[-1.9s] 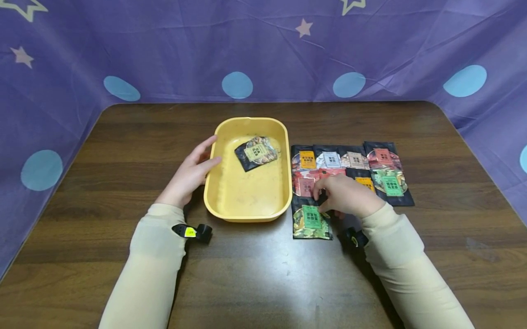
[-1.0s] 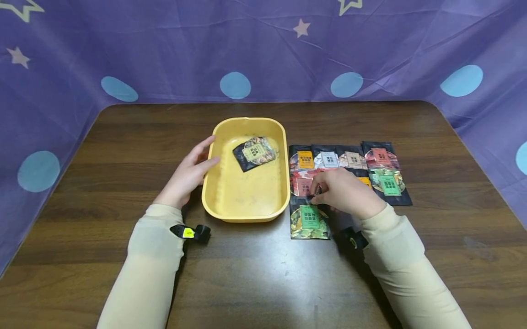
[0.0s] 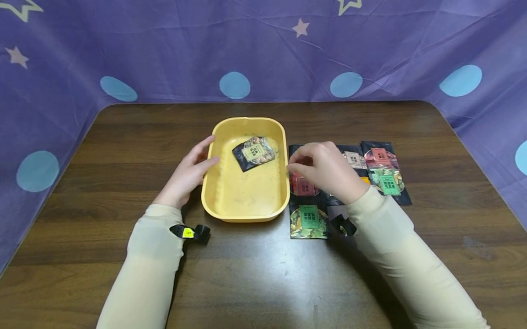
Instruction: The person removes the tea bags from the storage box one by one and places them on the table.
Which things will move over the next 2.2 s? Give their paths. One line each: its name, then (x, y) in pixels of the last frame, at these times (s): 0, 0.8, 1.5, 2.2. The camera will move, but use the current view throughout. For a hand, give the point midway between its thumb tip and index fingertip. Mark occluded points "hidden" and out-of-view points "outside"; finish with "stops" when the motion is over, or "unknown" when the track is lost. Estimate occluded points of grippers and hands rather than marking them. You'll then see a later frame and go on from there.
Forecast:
right hand: (281, 167) (258, 158) (251, 155) (243, 151)

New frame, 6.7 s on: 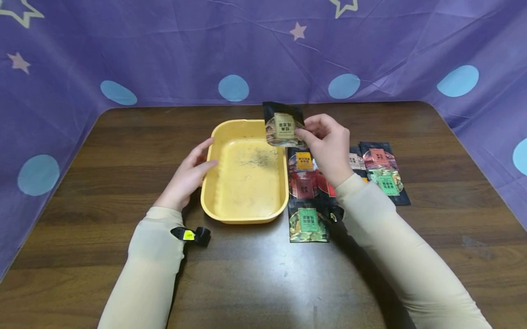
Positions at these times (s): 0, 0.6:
black tea bag with pale yellow label: (284, 125) (307, 136)
right hand: (293, 127) (313, 141)

